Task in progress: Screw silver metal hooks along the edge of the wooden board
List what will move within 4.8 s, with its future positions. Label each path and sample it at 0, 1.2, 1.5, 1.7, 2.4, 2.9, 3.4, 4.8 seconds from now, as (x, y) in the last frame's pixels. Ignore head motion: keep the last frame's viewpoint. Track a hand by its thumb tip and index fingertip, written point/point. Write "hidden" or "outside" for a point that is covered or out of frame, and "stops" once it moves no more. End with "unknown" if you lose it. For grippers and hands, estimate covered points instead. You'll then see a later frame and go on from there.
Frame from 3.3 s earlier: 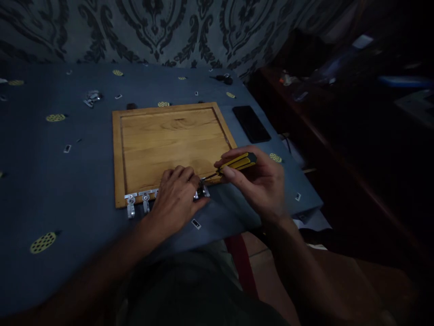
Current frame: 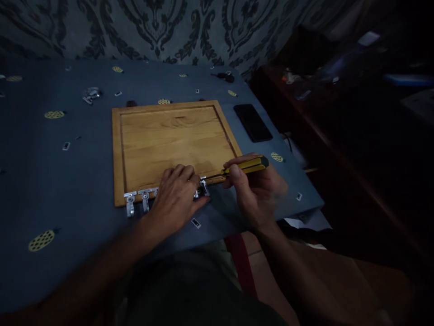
yellow and black screwdriver: (239, 168) (254, 167) (246, 167) (243, 166) (234, 167) (230, 165) (229, 165) (232, 168)
right hand: (229, 165)/(226, 167) (240, 163)/(240, 163) (234, 166)/(233, 166) (232, 167)/(232, 167) (220, 168)/(223, 168) (216, 167)/(217, 169) (218, 168)/(217, 169) (213, 168)/(227, 176)

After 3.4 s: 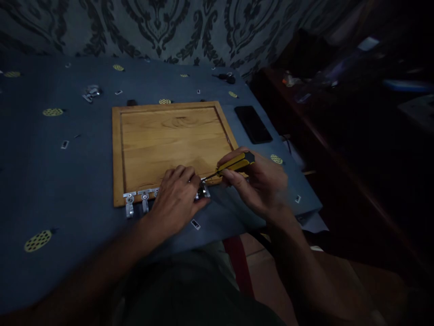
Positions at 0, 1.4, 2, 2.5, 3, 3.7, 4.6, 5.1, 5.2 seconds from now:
yellow and black screwdriver: (231, 167) (233, 170) (245, 168) (240, 172) (235, 171) (232, 176) (276, 165) (239, 168) (239, 168)
right hand: (219, 170)/(218, 170) (214, 170)/(228, 178) (237, 170)/(233, 168) (231, 174)/(226, 172) (220, 173)/(223, 171) (220, 181)/(210, 176) (256, 166)/(243, 164) (226, 169)/(221, 167) (227, 168)/(221, 167)

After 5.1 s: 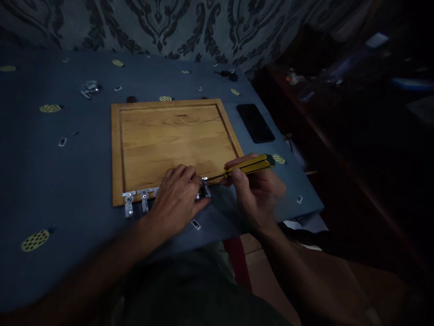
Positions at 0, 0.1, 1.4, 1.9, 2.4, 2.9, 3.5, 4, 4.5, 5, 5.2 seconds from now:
yellow and black screwdriver: (242, 168) (241, 168) (239, 170) (234, 161) (226, 167) (271, 169) (248, 167) (230, 167) (222, 167) (230, 168) (230, 169)
right hand: (228, 169)/(223, 167) (229, 168)/(223, 166) (228, 158)/(219, 158) (269, 128)/(243, 177) (243, 123)/(229, 170) (368, 107)/(277, 177) (282, 125)/(250, 173) (260, 144)/(218, 176) (221, 139)/(238, 172) (262, 111)/(235, 176) (262, 111)/(238, 172)

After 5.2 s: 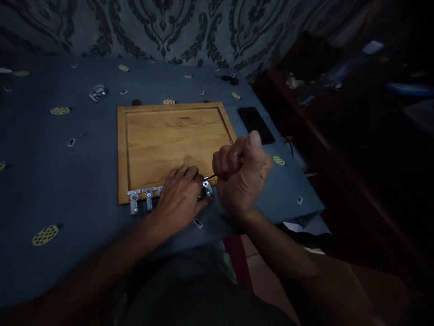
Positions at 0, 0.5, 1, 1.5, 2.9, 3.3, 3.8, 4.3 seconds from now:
yellow and black screwdriver: (233, 168) (261, 166) (241, 166) (231, 167) (262, 174) (240, 152) (181, 160) (184, 159)
small metal screw: (83, 134) (83, 134) (83, 134) (83, 134) (83, 134) (83, 134) (83, 134) (46, 129)
left hand: (207, 195)/(200, 188) (208, 195)/(200, 187) (207, 196)/(200, 187) (209, 196)/(201, 185) (207, 196)/(200, 186) (211, 198)/(202, 186) (215, 199)/(203, 180) (207, 196)/(209, 177)
right hand: (261, 114)/(239, 171) (309, 107)/(280, 176) (273, 119)/(252, 174) (261, 123)/(246, 173) (284, 139)/(278, 187) (236, 121)/(219, 152) (156, 150)/(154, 148) (85, 144)/(83, 133)

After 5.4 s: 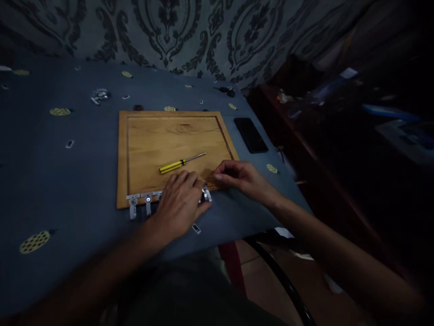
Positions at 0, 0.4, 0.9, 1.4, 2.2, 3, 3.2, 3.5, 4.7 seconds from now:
small metal screw: (214, 175) (207, 186) (205, 187) (205, 187) (203, 184) (205, 187) stops
right hand: (210, 176)/(215, 178) (209, 187)/(210, 190) (206, 189)/(208, 191) (205, 189)/(207, 190) (200, 189)/(209, 190) (204, 188)/(209, 191) (205, 189)/(209, 191) stops

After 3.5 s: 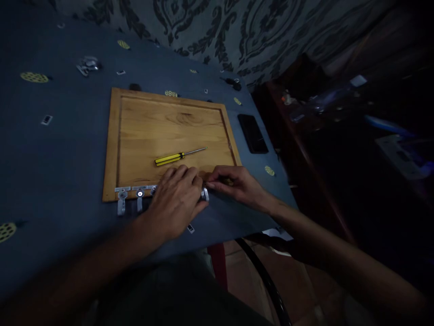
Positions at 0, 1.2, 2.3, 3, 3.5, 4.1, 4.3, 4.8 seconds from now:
yellow and black screwdriver: (180, 156) (180, 156) (180, 156) (180, 156) (187, 151) (255, 175) (250, 179) (249, 179)
right hand: (205, 185)/(207, 187) (207, 185)/(209, 189) (204, 179)/(210, 187) (194, 153)/(189, 145) (182, 153)/(180, 152) (243, 176)/(264, 168) (239, 181)/(259, 173) (238, 182)/(258, 174)

